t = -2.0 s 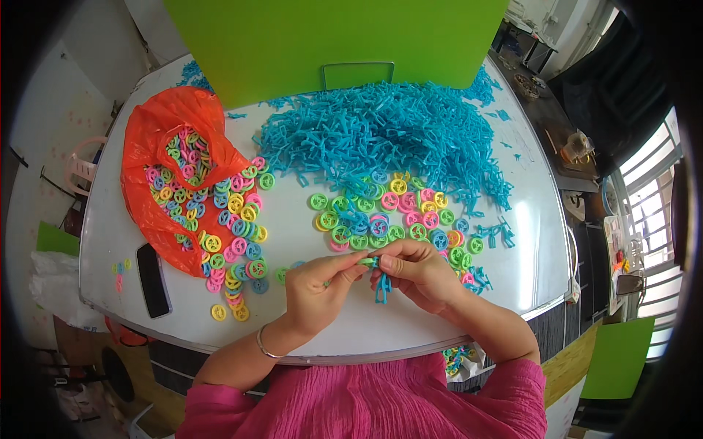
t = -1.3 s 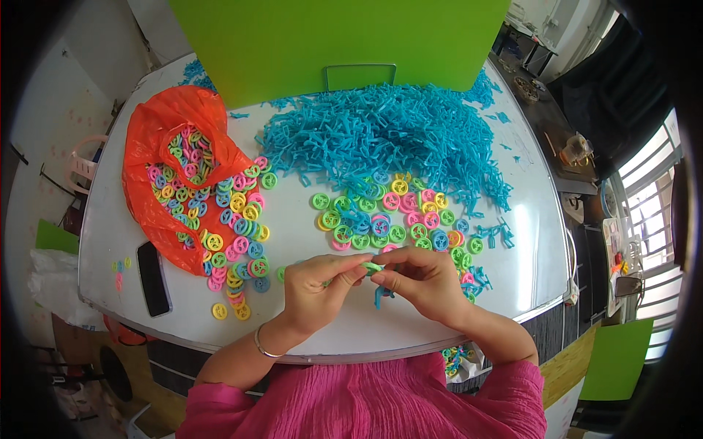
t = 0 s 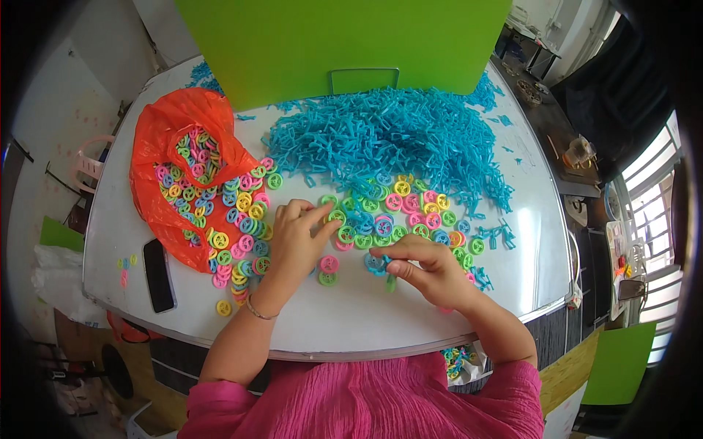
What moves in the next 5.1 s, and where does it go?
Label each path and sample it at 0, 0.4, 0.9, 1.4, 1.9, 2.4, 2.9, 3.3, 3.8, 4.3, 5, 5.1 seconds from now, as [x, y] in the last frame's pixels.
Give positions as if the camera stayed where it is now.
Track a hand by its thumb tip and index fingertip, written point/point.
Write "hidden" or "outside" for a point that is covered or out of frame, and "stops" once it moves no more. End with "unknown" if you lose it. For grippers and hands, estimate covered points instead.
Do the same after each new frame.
blue plastic toy bike frame: [383, 263] [398, 245] [383, 249] [383, 260] [424, 262] [488, 334] [422, 310] hidden hidden hidden hidden hidden
green plastic wheel: [391, 281] [395, 264] [377, 268] hidden hidden hidden hidden hidden hidden hidden hidden hidden
green plastic wheel: [327, 203] [355, 230] [367, 245] [372, 252] [396, 260] [464, 333] [404, 304] hidden hidden hidden hidden hidden
yellow plastic wheel: hidden hidden hidden hidden [353, 269] [353, 269] [353, 269] [353, 269] [357, 267] [367, 269] stops
blue plastic toy bike frame: hidden hidden hidden hidden hidden hidden hidden hidden [493, 233] [457, 231] [387, 281] [387, 281]
left hand: [332, 222]/[326, 207] [349, 233]/[345, 230] [359, 249]/[359, 248] [361, 255]/[361, 252] [340, 229]/[339, 213] [376, 290]/[377, 260] [394, 313]/[400, 292] [346, 272]/[345, 251] [354, 276]/[361, 260] [364, 277]/[368, 264] [370, 273]/[372, 289] [369, 273]/[372, 290]
right hand: [388, 271]/[378, 257] [396, 248]/[388, 234] [380, 259]/[373, 241] [382, 268]/[379, 240] [406, 271]/[399, 246] [474, 342]/[468, 328] [422, 312]/[414, 294] [480, 363]/[472, 349] [486, 242]/[489, 225] [451, 242]/[450, 221] [385, 281]/[377, 268] [385, 282]/[377, 267]

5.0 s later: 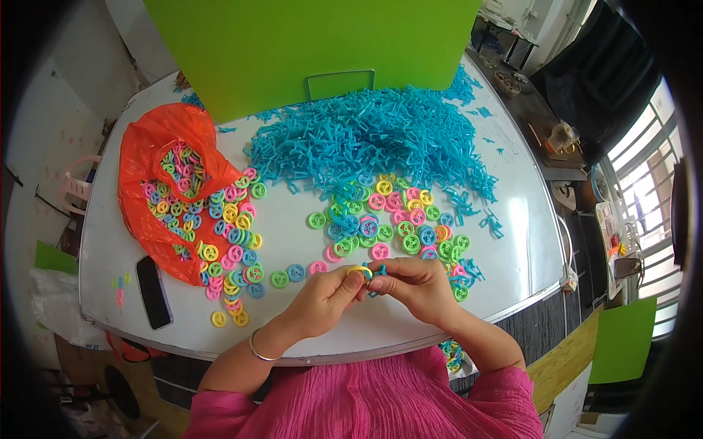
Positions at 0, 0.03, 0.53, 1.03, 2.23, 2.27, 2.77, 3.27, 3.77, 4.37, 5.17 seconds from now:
yellow plastic wheel: [360, 272] [360, 272] [358, 272] [362, 283] [349, 259] [352, 265] [424, 275] [455, 255] [413, 269] [380, 284] hidden
blue plastic toy bike frame: [377, 280] [377, 280] [367, 279] [373, 285] [360, 280] [362, 285] [425, 252] [457, 230] [405, 245] [376, 262] [385, 258]
yellow plastic wheel: [384, 187] [384, 187] [384, 187] [384, 187] [384, 187] [384, 187] [384, 187] [385, 187] [375, 244] [363, 268] [369, 273]
left hand: [359, 273]/[363, 289] [359, 273]/[364, 290] [356, 273]/[361, 295] [365, 293]/[359, 297] [337, 252]/[359, 278] [340, 255]/[361, 283] [341, 246]/[336, 243] [383, 187]/[381, 177] [364, 235]/[376, 252] [356, 255]/[376, 257] [357, 257]/[365, 279]
right hand: [375, 280]/[366, 267] [375, 281]/[366, 267] [373, 289]/[370, 264] [372, 294]/[368, 266] [397, 286]/[380, 266] [399, 286]/[376, 273] [432, 244]/[414, 239] [462, 227]/[455, 221] [406, 248]/[397, 243] [376, 265]/[369, 259] [382, 262]/[378, 258]

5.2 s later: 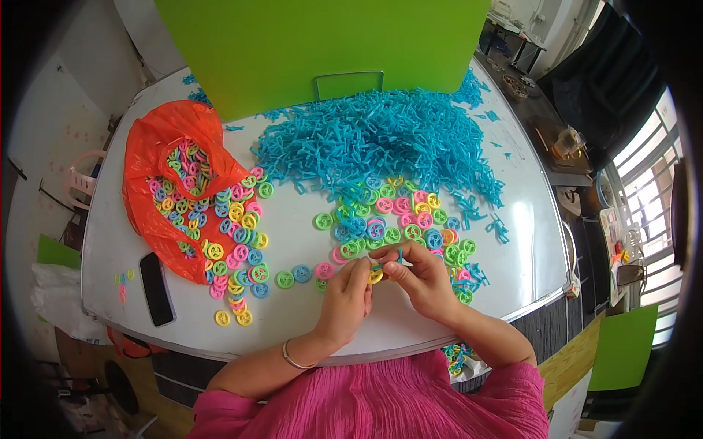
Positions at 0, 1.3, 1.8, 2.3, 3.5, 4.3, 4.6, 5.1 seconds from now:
blue plastic toy bike frame: [391, 261] [382, 262] [371, 280] hidden [464, 339] hidden hidden hidden
yellow plastic wheel: [375, 275] [374, 263] [383, 266] [383, 258] [452, 336] hidden hidden hidden
green plastic wheel: [322, 284] [322, 284] [322, 284] [322, 284] [322, 284] [352, 278] [377, 272] [374, 280]
blue plastic toy bike frame: [498, 229] [498, 229] [498, 229] [498, 229] [498, 229] [501, 227] [428, 267] [390, 280]
left hand: [363, 259]/[370, 282] [365, 251]/[372, 267] [369, 253]/[370, 275] [372, 258]/[372, 266] [349, 249]/[341, 239] [353, 287]/[352, 268] [370, 257]/[372, 269] [364, 258]/[381, 273]
right hand: [389, 265]/[384, 260] [387, 272]/[386, 258] [393, 274]/[386, 268] [403, 271]/[389, 261] [467, 327]/[461, 323] [497, 232]/[502, 220] [428, 267]/[421, 262] [387, 277]/[378, 267]

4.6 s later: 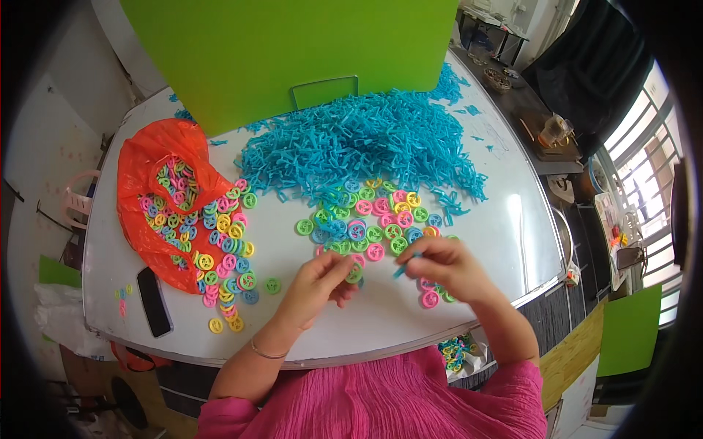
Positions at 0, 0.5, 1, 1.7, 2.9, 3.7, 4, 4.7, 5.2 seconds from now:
green plastic wheel: [354, 273] [354, 281] [354, 282] [360, 264] hidden [363, 289] hidden hidden hidden
blue plastic toy bike frame: [405, 266] [367, 280] [367, 284] [379, 280] [376, 262] [369, 266] [372, 278] [367, 279] hidden
green plastic wheel: [304, 227] [304, 227] [304, 227] [304, 227] [301, 233] [358, 265] [362, 273] [367, 270] [425, 315]
left hand: [350, 258]/[354, 271] [345, 260]/[364, 274] [343, 268]/[356, 288] [358, 262]/[351, 261] [302, 239]/[297, 230] [353, 270]/[356, 260] [352, 274]/[355, 267] [355, 275]/[362, 263] [320, 280]/[313, 254]
right hand: [408, 265]/[401, 261] [368, 277]/[359, 268] [367, 274]/[363, 272] [378, 252]/[374, 264] [381, 278]/[372, 257] [370, 275]/[369, 267] [363, 292]/[364, 272] [367, 290]/[367, 261] [429, 323]/[425, 304]

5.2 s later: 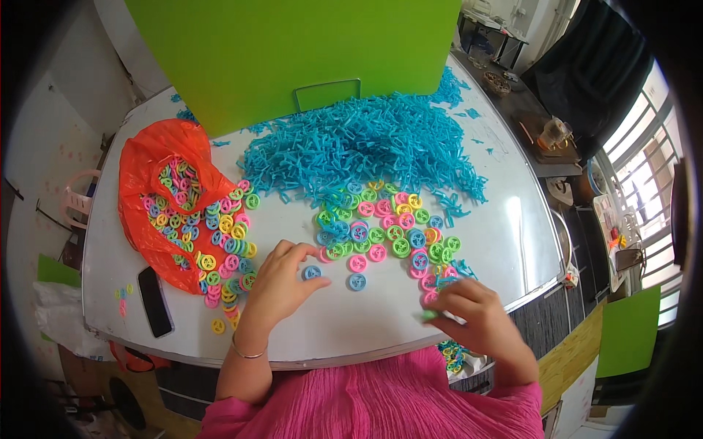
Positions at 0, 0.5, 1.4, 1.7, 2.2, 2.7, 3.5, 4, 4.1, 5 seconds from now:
blue plastic wheel: [311, 273] [329, 266] [351, 253] [349, 252] [353, 267] [353, 270] [355, 264] stops
blue plastic toy bike frame: hidden hidden [399, 238] [376, 258] [367, 270] [365, 283] [360, 285] [363, 281] stops
left hand: [323, 281]/[316, 255] [333, 275]/[322, 260] [345, 254]/[351, 245] [341, 252]/[350, 247] [347, 259]/[360, 270] [345, 263]/[354, 280] [354, 267]/[349, 282] [351, 267]/[354, 278] [347, 263]/[354, 276] [348, 262]/[356, 272]
right hand: [432, 323]/[428, 304] [470, 301]/[464, 282] [413, 222]/[406, 220] [373, 260]/[364, 249] [364, 274]/[356, 255] [363, 273]/[354, 260] [372, 281]/[372, 273] [371, 281]/[369, 266] [368, 279]/[369, 264] [377, 278]/[373, 264]

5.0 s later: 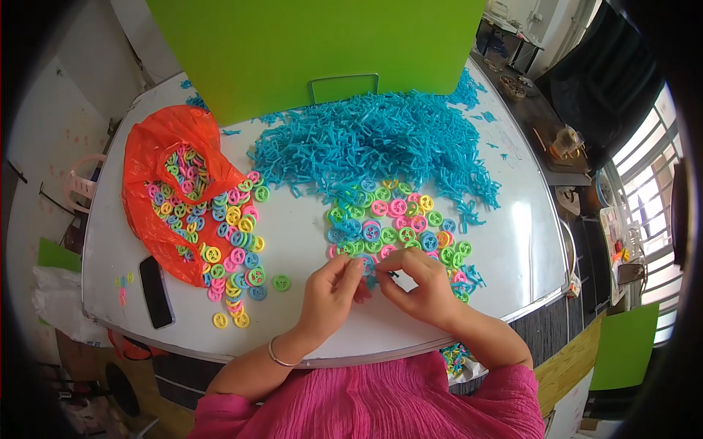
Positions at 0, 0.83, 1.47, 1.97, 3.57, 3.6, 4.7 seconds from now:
blue plastic toy bike frame: [372, 280] [383, 288] [389, 289] [373, 288] [392, 251] [392, 251] [391, 266]
blue plastic wheel: [371, 233] [371, 233] [371, 233] [371, 233] [373, 252] [373, 252] [375, 261]
left hand: [358, 262]/[365, 273] [362, 266]/[369, 285] [355, 254]/[360, 271] [357, 258]/[363, 267] [366, 255]/[367, 255] [366, 256]/[366, 256] [340, 240]/[336, 214]
right hand: [386, 279]/[383, 266] [380, 270]/[379, 265] [387, 255]/[375, 251] [391, 287]/[372, 276] [386, 261]/[385, 257] [385, 261]/[383, 260] [394, 268]/[387, 247]

